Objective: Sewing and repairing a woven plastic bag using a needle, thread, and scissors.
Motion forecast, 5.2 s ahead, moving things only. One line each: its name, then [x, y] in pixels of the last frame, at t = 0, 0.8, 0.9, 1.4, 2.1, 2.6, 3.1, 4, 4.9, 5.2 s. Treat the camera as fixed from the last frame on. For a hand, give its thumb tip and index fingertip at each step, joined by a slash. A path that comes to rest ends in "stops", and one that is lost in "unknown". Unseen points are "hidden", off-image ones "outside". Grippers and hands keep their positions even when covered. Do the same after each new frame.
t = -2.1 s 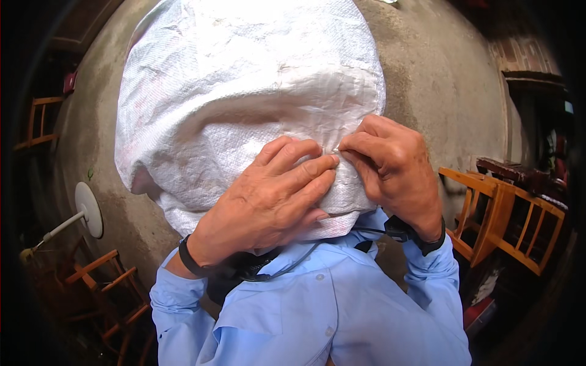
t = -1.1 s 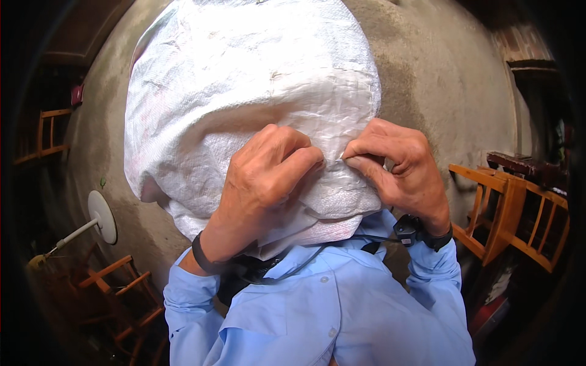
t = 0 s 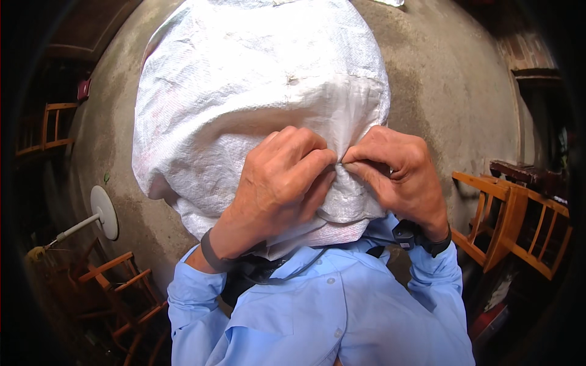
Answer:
sewing needle with white thread: [340, 165] [340, 167] [338, 165] [335, 166] [338, 162] [225, 173] [264, 237] [116, 219] [345, 245] [535, 192]
left hand: [325, 170]/[331, 160] [328, 172]/[327, 165] [329, 173]/[330, 164] [313, 171]/[321, 165] [322, 175]/[320, 172] [215, 174]/[217, 174] [241, 218]/[242, 215] [102, 217]/[107, 212] [333, 248]/[341, 236] [292, 233]/[314, 218]
right hand: [353, 165]/[350, 156] [359, 167]/[358, 162] [355, 167]/[354, 161] [403, 180]/[406, 176] [361, 151]/[382, 166] [366, 149]/[377, 164] [364, 149]/[372, 160] [369, 144]/[379, 152] [354, 245]/[359, 238] [544, 197]/[534, 190]

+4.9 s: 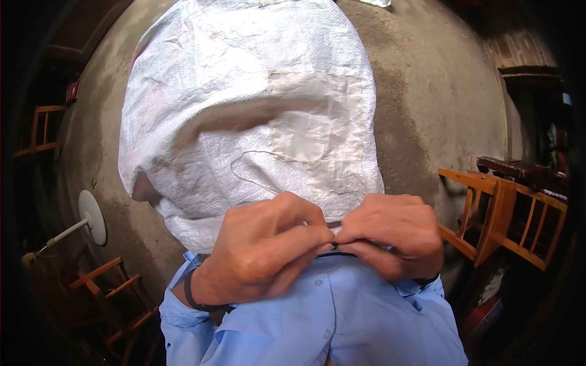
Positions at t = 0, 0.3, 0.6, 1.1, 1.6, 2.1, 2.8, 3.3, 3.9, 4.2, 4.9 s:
sewing needle with white thread: [333, 242] [525, 185] [519, 168] [334, 158] [327, 158] [325, 159] [320, 160] [319, 159] stops
left hand: [321, 245]/[329, 233] [279, 230]/[300, 215] [317, 214]/[330, 188] [303, 224]/[315, 194] [294, 221]/[306, 199] [295, 222]/[307, 201] [292, 221]/[306, 201] [298, 223]/[304, 198] [291, 172]/[296, 156] [295, 170]/[300, 150] [297, 169]/[299, 154]
right hand: [343, 242]/[348, 234] [535, 190]/[525, 183] [530, 164]/[525, 154] [355, 166]/[346, 153] [350, 169]/[342, 156] [348, 165]/[339, 154] [341, 162]/[338, 156] [337, 160]/[333, 153] [337, 158]/[335, 150] [333, 158]/[334, 150] [330, 158]/[326, 151]

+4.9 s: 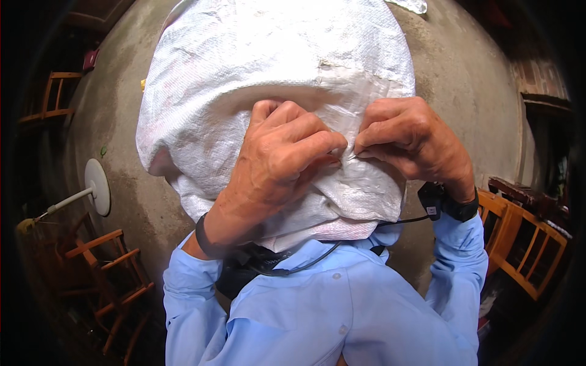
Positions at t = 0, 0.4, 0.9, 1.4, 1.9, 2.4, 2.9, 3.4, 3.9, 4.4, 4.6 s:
sewing needle with white thread: [352, 156] [350, 157] [343, 163] [344, 161] [347, 158] [341, 154] [321, 159] [228, 206] [111, 267] [132, 258] [266, 196]
left hand: [332, 161]/[339, 147] [332, 161]/[335, 153] [325, 161]/[329, 152] [327, 170]/[336, 162] [330, 165]/[338, 154] [327, 162]/[326, 159] [308, 173]/[311, 167] [218, 207]/[216, 208] [104, 247]/[108, 248] [133, 257]/[127, 245] [255, 202]/[254, 207]
right hand: [366, 156]/[365, 149] [364, 154]/[360, 148] [360, 161]/[354, 154] [358, 156]/[358, 145] [361, 155]/[363, 146] [360, 141]/[381, 123] [356, 141]/[374, 120] [359, 136]/[379, 123] [359, 137]/[378, 122] [364, 131]/[378, 116] [351, 174]/[355, 152]

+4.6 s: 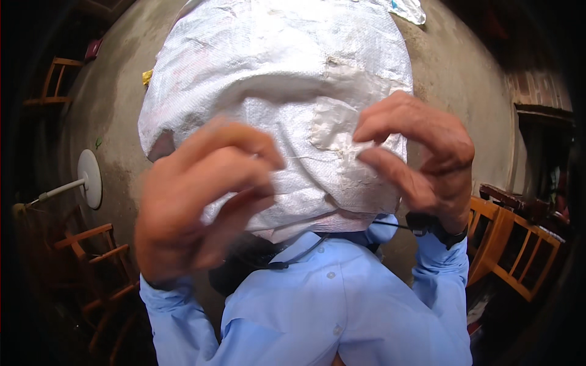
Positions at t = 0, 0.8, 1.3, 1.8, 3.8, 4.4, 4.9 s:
white woven plastic bag: [278, 95] [278, 95] [283, 99] [289, 108] [290, 112] [286, 82] [271, 84]
sewing needle with white thread: [275, 174] [546, 98] [404, 52] hidden [289, 176] [280, 137] [273, 136]
left hand: [263, 181]/[263, 183] [146, 183]/[144, 170] [184, 168]/[185, 148] [170, 46]/[180, 41] [254, 202]/[252, 177] [243, 163]/[245, 145] [243, 159]/[243, 133]
right hand: [355, 159]/[359, 138] [541, 116]/[539, 84] [409, 60]/[403, 54] [408, 206]/[408, 202] [301, 176]/[300, 170] [293, 137]/[293, 131] [290, 137]/[285, 133]

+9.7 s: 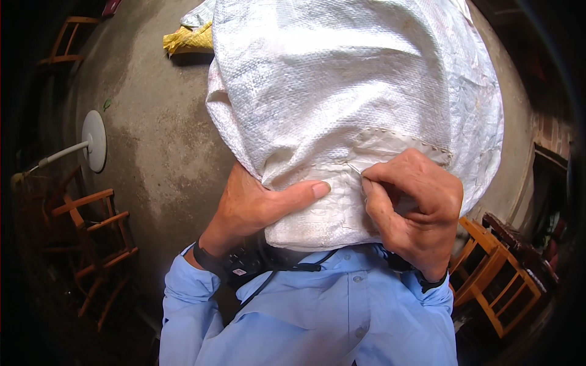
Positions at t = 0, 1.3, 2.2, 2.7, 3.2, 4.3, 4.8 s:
white woven plastic bag: [353, 101] [355, 94] [353, 92] [351, 91] [353, 96] [359, 100] [372, 113]
left hand: [325, 189]/[308, 138] [328, 185]/[314, 135] [333, 177]/[325, 135] [338, 178]/[329, 134] [337, 175]/[330, 134] [333, 174]/[322, 130] [336, 178]/[327, 145]
right hand: [380, 184]/[375, 176] [376, 174]/[374, 166] [372, 179]/[370, 169] [365, 179]/[364, 172] [374, 181]/[371, 174] [382, 186]/[380, 179] [381, 192]/[382, 184]

